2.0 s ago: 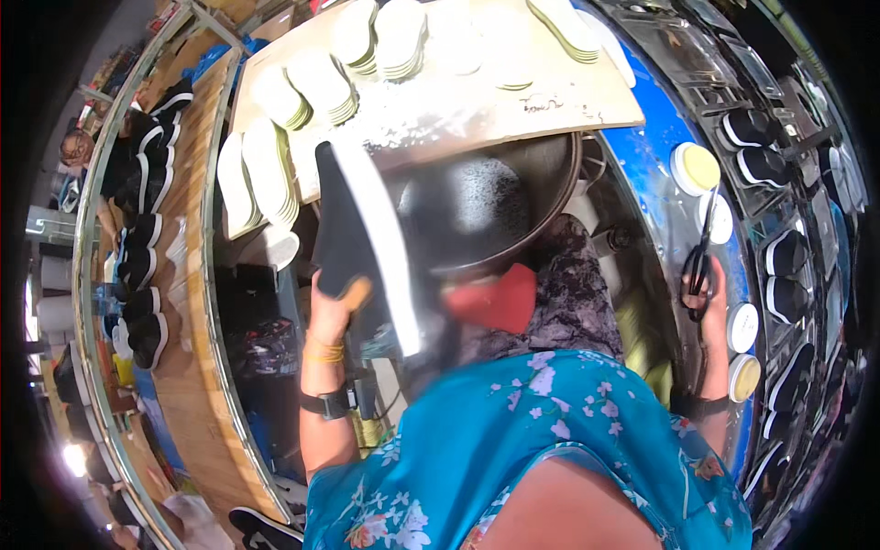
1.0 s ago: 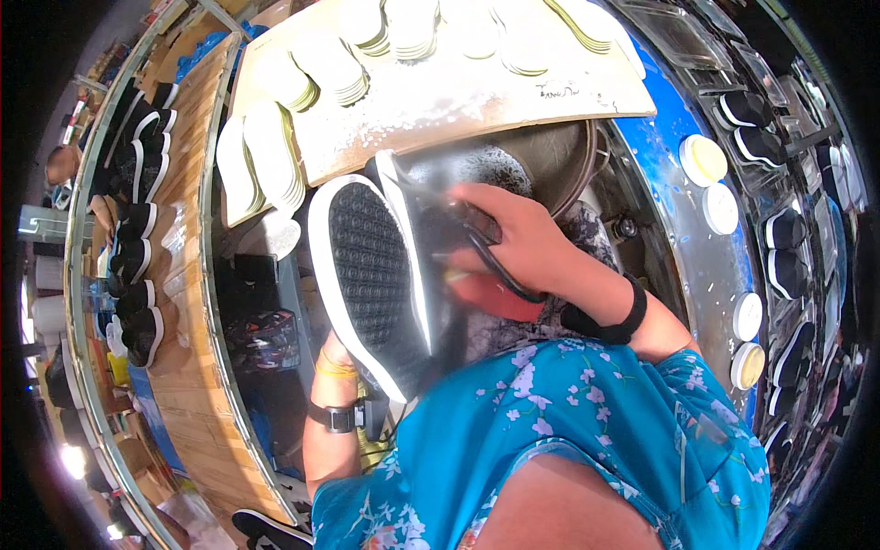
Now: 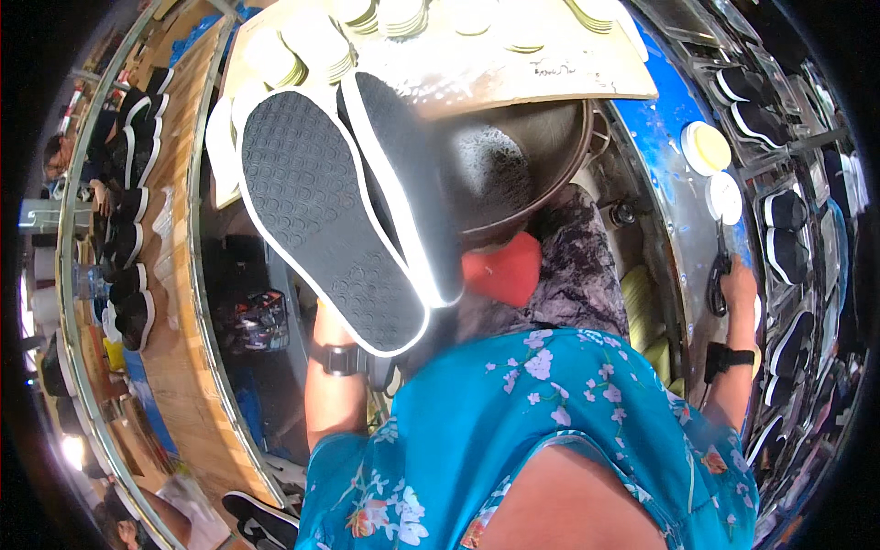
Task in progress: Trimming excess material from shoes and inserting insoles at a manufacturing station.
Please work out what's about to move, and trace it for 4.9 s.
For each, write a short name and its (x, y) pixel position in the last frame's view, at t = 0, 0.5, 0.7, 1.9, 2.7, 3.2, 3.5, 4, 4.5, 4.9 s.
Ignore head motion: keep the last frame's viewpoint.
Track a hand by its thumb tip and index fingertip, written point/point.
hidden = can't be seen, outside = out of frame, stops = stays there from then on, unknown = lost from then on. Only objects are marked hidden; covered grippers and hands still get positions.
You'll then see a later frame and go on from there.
pair of black slip-on shoes with tan tabs: (351, 213) (419, 181) (440, 183) (439, 196) (439, 196) (418, 181) (426, 169) (429, 169) (425, 170) (388, 133)
white and yellow insole: (591, 11) (591, 11) (591, 11) outside (270, 301) (382, 241) (386, 192) (389, 191) (382, 206) hidden
white and yellow insole: (628, 30) (628, 30) (628, 30) (645, 41) (595, 189) (459, 230) (461, 190) (462, 180) (460, 209) (354, 98)
left hand: (343, 270)/(368, 252) (417, 208)/(405, 180) (446, 138)/(443, 120) (587, 13)/(583, 6) (156, 346)/(175, 330) (393, 299)/(394, 273) (402, 233)/(400, 225) (402, 241)/(412, 209) (449, 275)/(436, 216) (364, 206)/(330, 198)
right hand: (729, 276)/(733, 251) (512, 210)/(491, 179) (603, 72)/(589, 60) (661, 92)/(658, 91) (731, 151)/(715, 133) (492, 291)/(477, 277) (502, 233)/(492, 232) (483, 240)/(482, 235) (476, 218)/(469, 216) (563, 180)/(563, 172)

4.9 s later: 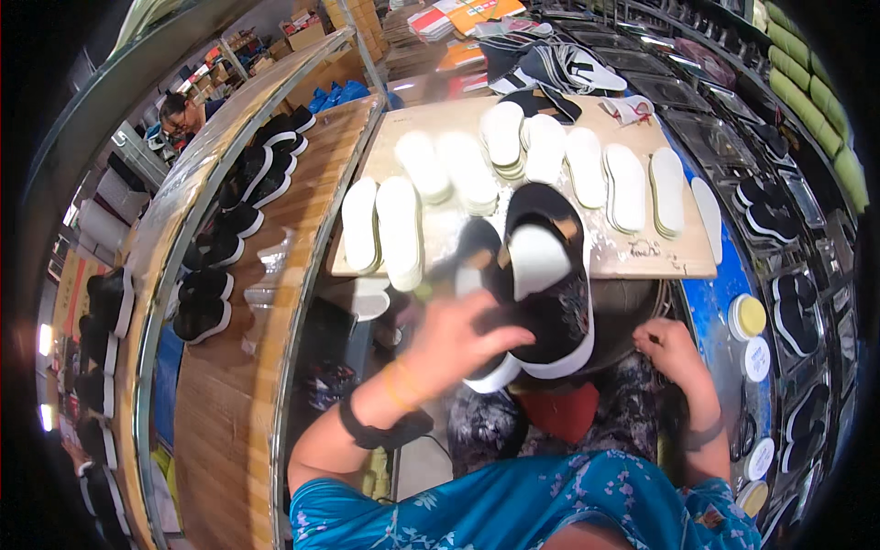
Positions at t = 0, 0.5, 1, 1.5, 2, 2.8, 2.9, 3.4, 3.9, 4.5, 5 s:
black scissors: (744, 426) (744, 426) (744, 426) (744, 426) (744, 426) (744, 426) (744, 426) (744, 426) (736, 429) (614, 367) (600, 393)
pair of black slip-on shoes with tan tabs: (529, 282) (354, 118) hidden hidden hidden (347, 121) stops
black shoe with white trim: (760, 197) (760, 197) (760, 197) (751, 186) (733, 187) (523, 289) (520, 304) (502, 297) (501, 284) (488, 341) (483, 321)
black shoe with white trim: (771, 224) (771, 224) (771, 224) (772, 210) (750, 203) (590, 327) (609, 319) (556, 320) (546, 322) (463, 419) (471, 386)
left hand: (525, 337)/(493, 321) (370, 111)/(353, 108) (481, 255)/(485, 242) (506, 376)/(508, 368) (527, 357)/(529, 348) (537, 342)/(559, 321) (540, 327)/(548, 313) (561, 319)/(526, 319) (527, 319)/(513, 325) (446, 388)/(461, 364) (453, 375)/(467, 352)
right hand: (638, 343)/(639, 337) (612, 300)/(611, 293) (679, 273)/(677, 258) (728, 174)/(733, 173) (760, 193)/(758, 209) (568, 334)/(578, 297) (614, 329)/(615, 300) (704, 382)/(711, 372) (739, 446)/(757, 422) (602, 382)/(603, 337) (596, 419)/(596, 378)

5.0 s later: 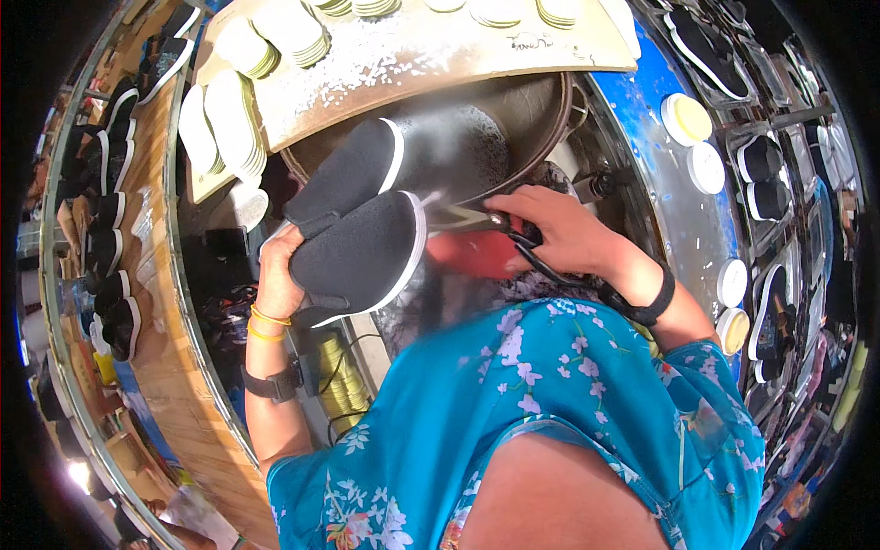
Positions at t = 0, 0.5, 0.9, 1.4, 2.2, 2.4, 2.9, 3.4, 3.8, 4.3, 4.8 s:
black scissors: (506, 224) (485, 223) (445, 204) (460, 229) (405, 211) (386, 228) (490, 141) (537, 103) (585, 67) (655, 24) (391, 255)
black shoe with white trim: (344, 176) (313, 167) (318, 158) (326, 149) (198, 510) (224, 514) hidden hidden hidden (221, 503) (221, 503)
black shoe with white trim: (357, 256) (260, 238) (273, 234) (295, 216) (210, 536) (241, 541) hidden hidden hidden (245, 532) (245, 532)
pair of black shoes with white trim: (708, 52) (708, 52) (708, 52) (708, 52) (708, 52) (708, 52) (708, 52) (672, 2) (674, 4) outside (374, 165)
left hand: (321, 255)/(328, 222) (276, 235)/(296, 216) (300, 241)/(313, 216) (325, 240)/(330, 213) (195, 501)/(188, 505) (222, 520)/(217, 525) (281, 251)/(280, 240) (411, 229)/(407, 216) (424, 229)/(421, 214) (415, 168)/(407, 148) (338, 182)/(329, 193)
right hand: (514, 258)/(497, 204) (495, 252)/(483, 209) (460, 235)/(451, 190) (466, 255)/(458, 210) (414, 223)/(404, 190) (397, 244)/(392, 211) (516, 174)/(500, 143) outside outside (644, 46)/outside (440, 248)/(396, 213)

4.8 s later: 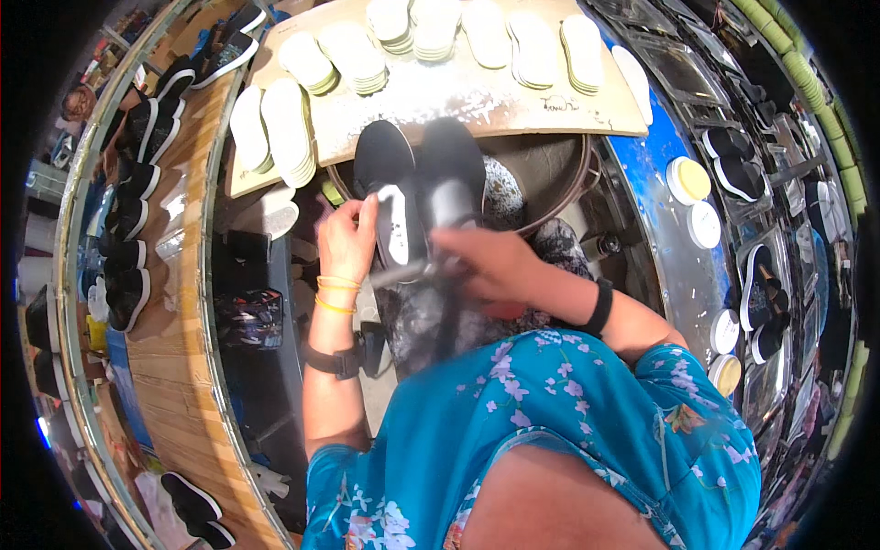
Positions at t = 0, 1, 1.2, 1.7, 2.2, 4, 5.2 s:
black scissors: (429, 269) (527, 225) (548, 251) (542, 257) (489, 246) (525, 199) hidden
pair of black shoes with white trim: (419, 192) (408, 253) (406, 242) (418, 229) (354, 212) hidden (200, 502)
left hand: (384, 202)/(372, 212) (357, 271)/(368, 256) (358, 264)/(369, 245) (367, 245)/(374, 231) (338, 232)/(359, 214) (255, 253)/(256, 244) (458, 232)/(454, 221)
right hand: (469, 273)/(438, 234) (526, 248)/(519, 209) (545, 275)/(540, 238) (541, 275)/(532, 243) (495, 272)/(493, 233) (538, 229)/(531, 198) unknown

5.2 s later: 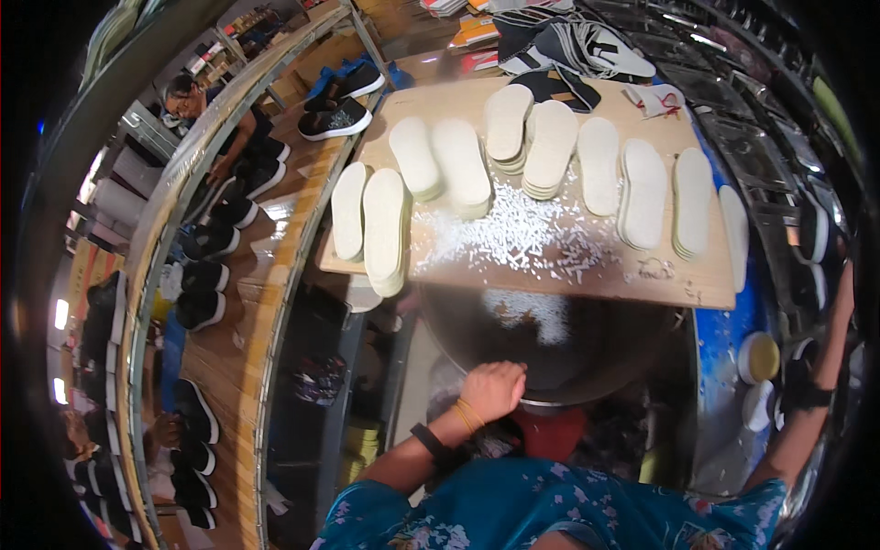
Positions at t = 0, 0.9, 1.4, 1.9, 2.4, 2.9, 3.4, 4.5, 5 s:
black scissors: hidden (566, 416) (581, 398) (584, 426) (558, 429) (532, 423) (521, 431) (641, 367) hidden
pair of black shoes with white trim: (814, 254) (511, 328) (457, 405) (473, 393) (423, 371) (425, 374) (447, 363) hidden (196, 414)
left hand: (521, 380)/(520, 368) (518, 349)/(489, 352) (409, 403)/(420, 382) (424, 392)/(433, 372) (415, 377)/(437, 367) (416, 361)/(444, 353) (442, 354)/(467, 345) (369, 336)/(371, 329) (515, 383)/(513, 378)

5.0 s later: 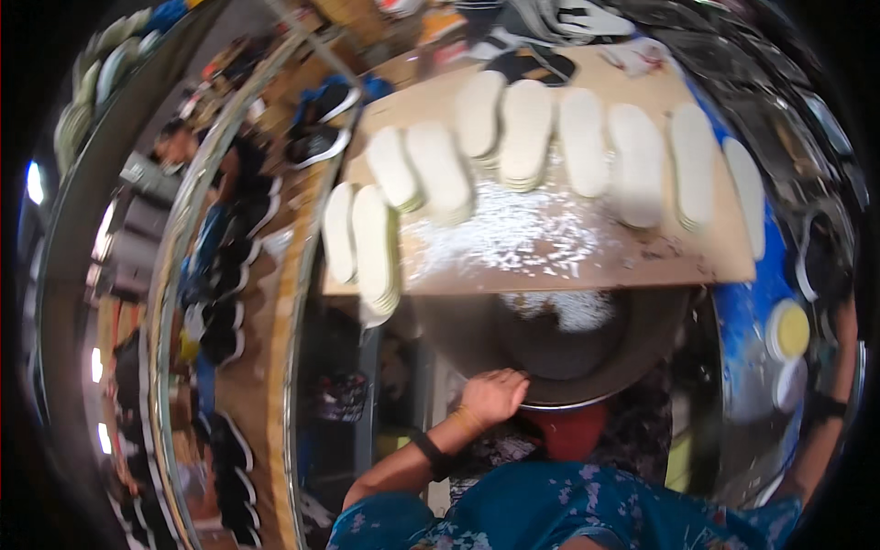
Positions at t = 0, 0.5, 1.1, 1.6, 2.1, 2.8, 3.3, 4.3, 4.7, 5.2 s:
black scissors: hidden hidden (461, 456) (533, 433) (592, 409) (544, 406) (591, 393) (759, 458) (755, 471) (755, 471)
pair of black slip-on shoes with tan tabs: (822, 258) (814, 235) (561, 293) (507, 316) (430, 342) (449, 382) (471, 373) (455, 328) (458, 330) (524, 318)
left hand: (523, 385)/(521, 379) (526, 380)/(525, 371) (456, 370)/(494, 366) (452, 350)/(445, 351) (399, 393)/(420, 377) (421, 434)/(436, 414) (459, 412)/(467, 395) (463, 410)/(476, 396) (456, 419)/(473, 408) (516, 371)/(507, 346)
right hand: (846, 296)/(857, 257) (822, 250)/(832, 214) (521, 432)/(489, 395) (521, 439)/(528, 393) (575, 409)/(575, 379) (520, 423)/(539, 376) (567, 406)/(590, 366) (759, 460)/(776, 453) (661, 437)/(678, 401) (540, 387)/(573, 331)

